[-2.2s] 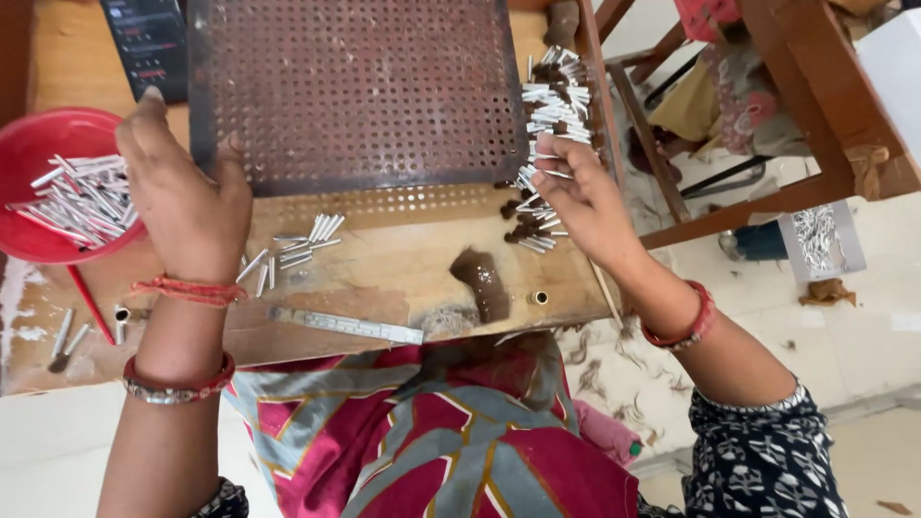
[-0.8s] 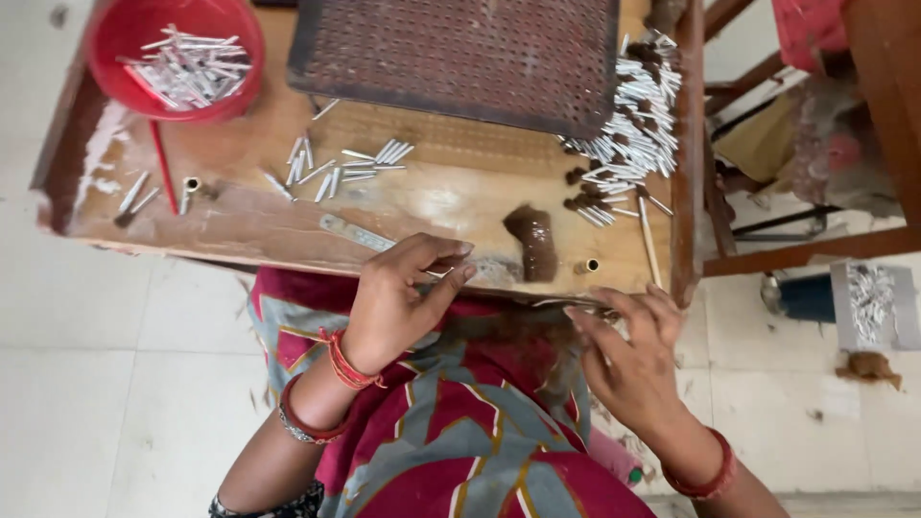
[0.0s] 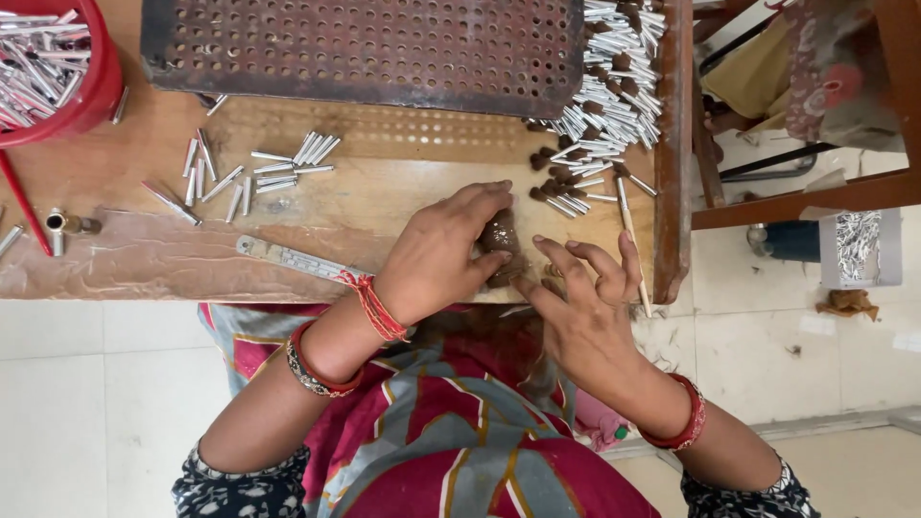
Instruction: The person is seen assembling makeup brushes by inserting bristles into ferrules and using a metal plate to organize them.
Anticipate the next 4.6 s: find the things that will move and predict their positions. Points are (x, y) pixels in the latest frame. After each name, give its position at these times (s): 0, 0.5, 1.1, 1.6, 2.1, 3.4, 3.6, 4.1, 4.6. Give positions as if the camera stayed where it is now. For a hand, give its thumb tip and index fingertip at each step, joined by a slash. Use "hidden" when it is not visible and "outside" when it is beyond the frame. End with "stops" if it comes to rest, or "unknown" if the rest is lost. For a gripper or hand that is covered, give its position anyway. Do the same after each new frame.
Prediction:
small brass cup mould: (553, 270) (553, 270) (553, 270) (553, 270) (553, 270) (553, 270) (569, 270) (565, 276) (561, 290)
small tuft of brown bristles: hidden hidden (516, 275) (497, 288) (493, 303) (576, 290) (577, 279) (560, 279) (560, 292)
left hand: (502, 260)/(505, 198) (503, 274)/(514, 191) (500, 269)/(510, 189) (471, 270)/(463, 215) (454, 305)/(448, 281) (549, 291)/(545, 252) (547, 287)/(554, 257) (544, 292)/(557, 269) (538, 301)/(551, 238)
right hand: (551, 297)/(517, 280) (524, 293)/(516, 283) (528, 303)/(513, 289) (522, 306)/(506, 285) (524, 319)/(506, 294) (589, 291)/(591, 279) (588, 281)/(587, 269) (568, 298)/(573, 267) (555, 309)/(566, 270)

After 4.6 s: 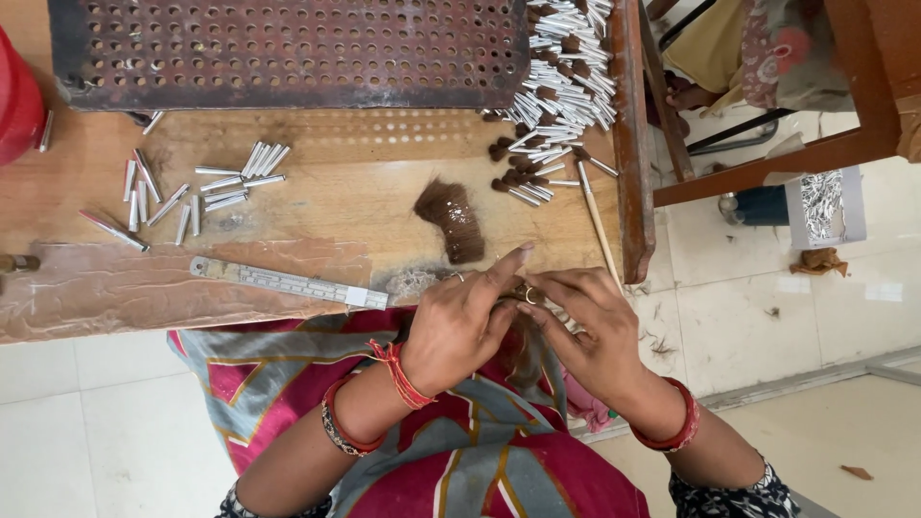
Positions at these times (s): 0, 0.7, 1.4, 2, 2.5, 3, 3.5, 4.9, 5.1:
small brass cup mould: (531, 295) (519, 287) stops
small tuft of brown bristles: (532, 295) (521, 286) (517, 278) (525, 312) (519, 333) (507, 343) (515, 345) stops
left hand: (511, 306)/(518, 242) (520, 306)/(504, 277) (504, 295)/(502, 275) (510, 326)/(518, 312) (503, 335)/(512, 338) (502, 347)/(503, 348) (414, 297)/(414, 291) (481, 338)/(481, 326) (481, 337)/(481, 330)
right hand: (529, 312)/(537, 272) (532, 299)/(527, 271) (519, 294)/(517, 269) (543, 312)/(538, 303) (538, 337)/(534, 325) (523, 361)/(512, 329) (530, 351)/(522, 335) stops

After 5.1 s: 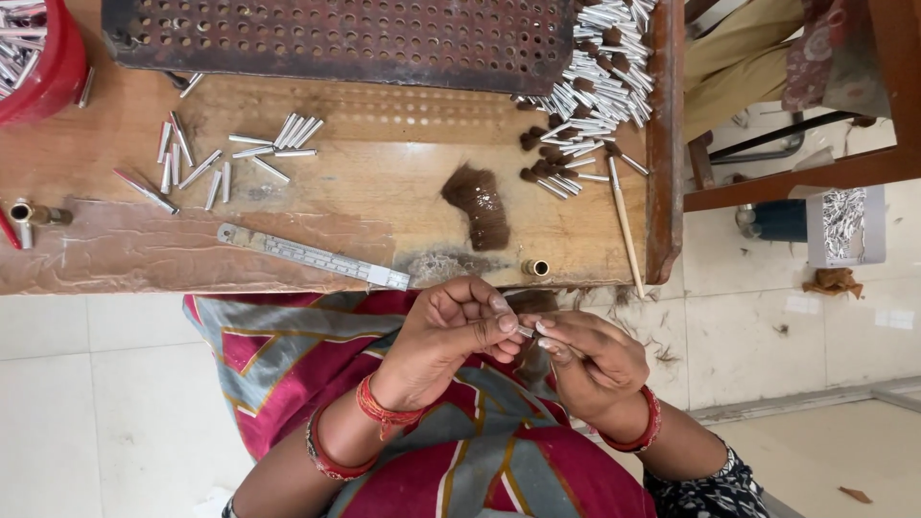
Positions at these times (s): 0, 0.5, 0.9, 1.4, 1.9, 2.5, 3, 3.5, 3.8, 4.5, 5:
thin wooden stick: (625, 227) (625, 227) (625, 227) (625, 227) (625, 227) (625, 227) (625, 199) (550, 305) (551, 306) (615, 210) (615, 210)
silver ferrule: (522, 331) (510, 318) (511, 320) (508, 322) (516, 321) (510, 313) (459, 261) (484, 267) (497, 272) (517, 295) (518, 299)
small tuft of brown bristles: (537, 334) (526, 325) (527, 325) (529, 328) (542, 325) (526, 323) (476, 272) (466, 254) (476, 254) hidden hidden
left hand: (500, 319)/(499, 312) (489, 313)/(486, 301) (493, 317)/(488, 307) (494, 323)/(487, 307) (493, 318)/(492, 307) (500, 319)/(502, 301) (453, 269)/(453, 256) (473, 271)/(478, 258) (483, 279)/(483, 264) (511, 313)/(513, 295) (514, 324)/(512, 305)
right hand: (547, 338)/(546, 323) (532, 337)/(527, 315) (530, 336)/(525, 312) (546, 344)/(539, 313) (534, 350)/(547, 312) (524, 323)/(531, 299) (615, 225)/(628, 191) (551, 314)/(533, 287) (548, 312)/(535, 287) (532, 302)/(529, 283) (530, 300)/(529, 294)

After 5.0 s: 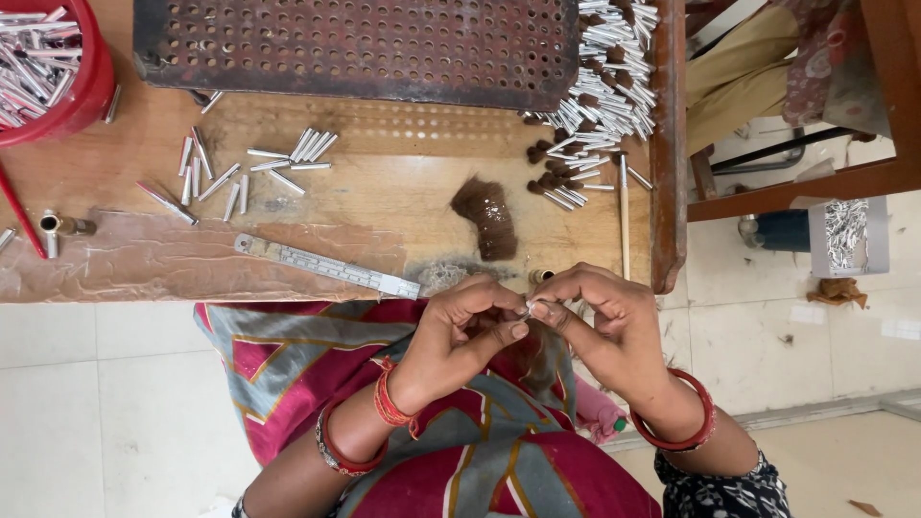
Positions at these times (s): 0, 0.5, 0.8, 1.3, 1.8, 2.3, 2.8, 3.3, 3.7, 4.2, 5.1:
silver ferrule: (528, 309) (504, 317) (483, 313) (446, 306) (450, 309) (602, 188) stops
small tuft of brown bristles: hidden hidden (467, 312) (424, 300) (430, 303) hidden hidden hidden hidden hidden hidden
small tuft of brown bristles: hidden hidden hidden hidden hidden hidden hidden hidden (522, 278) (504, 286) (523, 331)
left hand: (523, 333)/(522, 315) (495, 345)/(484, 321) (424, 338)/(431, 312) (375, 314)/(380, 282) (395, 320)/(389, 290) (490, 240)/(488, 193) (503, 263)/(507, 226) (506, 272)/(515, 198) (509, 275)/(517, 196) (484, 259)/(480, 201) (515, 330)/(514, 330)
right hand: (540, 310)/(540, 304) (516, 328)/(515, 318) (489, 328)/(486, 313) (455, 316)/(445, 300) (463, 320)/(456, 305) (554, 277)/(572, 237) (526, 297)/(523, 283) (525, 298)/(524, 293) (532, 304)/(519, 291) (528, 300)/(516, 283) (526, 348)/(530, 315)

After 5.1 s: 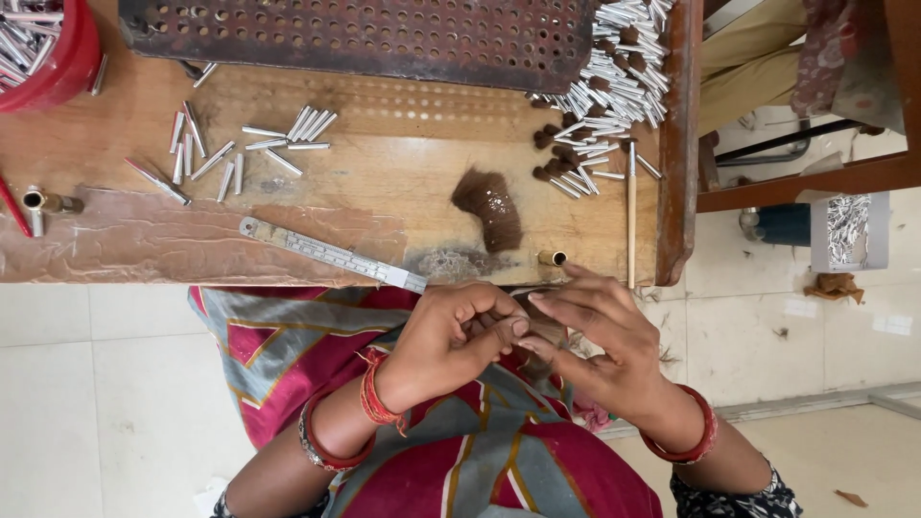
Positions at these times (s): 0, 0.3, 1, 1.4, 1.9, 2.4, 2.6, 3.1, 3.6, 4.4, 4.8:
small brass cup mould: (553, 259) (553, 259) (559, 273) (563, 280) (561, 285) (551, 272) stops
small tuft of brown bristles: (527, 325) (543, 327) (560, 272) (565, 280) (565, 283) (556, 271) (557, 270) (560, 266) (552, 265) (548, 325) (556, 330)
left hand: (518, 324)/(517, 324) (526, 328)/(537, 326) (546, 284)/(552, 263) (540, 288)/(553, 266) (543, 297)/(551, 235) (550, 296)/(534, 261) (551, 292)/(535, 259) (541, 282)/(541, 260) (543, 284)/(540, 261) (536, 326)/(546, 330) (527, 328)/(534, 327)
right hand: (529, 342)/(534, 309) (557, 329)/(554, 318) (577, 283)/(574, 268) (567, 295)/(572, 259) (563, 301)/(576, 261) (558, 287)/(559, 256) (558, 288)/(560, 257) (558, 294)/(558, 249) (557, 275)/(553, 257) (567, 331)/(561, 315) (560, 341)/(551, 312)

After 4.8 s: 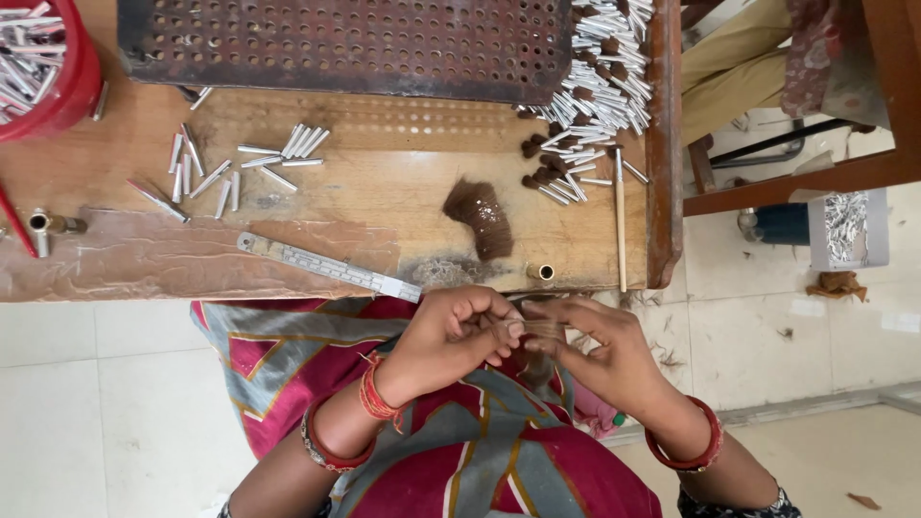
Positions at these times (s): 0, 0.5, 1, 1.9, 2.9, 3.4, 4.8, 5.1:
silver ferrule: (278, 178) (278, 178) (278, 178) (516, 332) (508, 321) (503, 316) (493, 309) (471, 289)
small tuft of brown bristles: (540, 329) (519, 343) (518, 315) (530, 338) (525, 327) (535, 331) (509, 317) (489, 298)
left hand: (510, 328)/(518, 328) (511, 346)/(513, 346) (246, 203)/(258, 195) (496, 317)/(497, 312) (488, 314)/(489, 303) (493, 319)/(486, 302) (493, 321)/(491, 304) (470, 294)/(472, 282)
right hand: (545, 340)/(534, 312) (531, 350)/(524, 330) (542, 326)/(532, 308) (540, 343)/(538, 329) (538, 335)/(526, 308) (538, 349)/(538, 304) (513, 326)/(511, 307) (591, 231)/(610, 200)

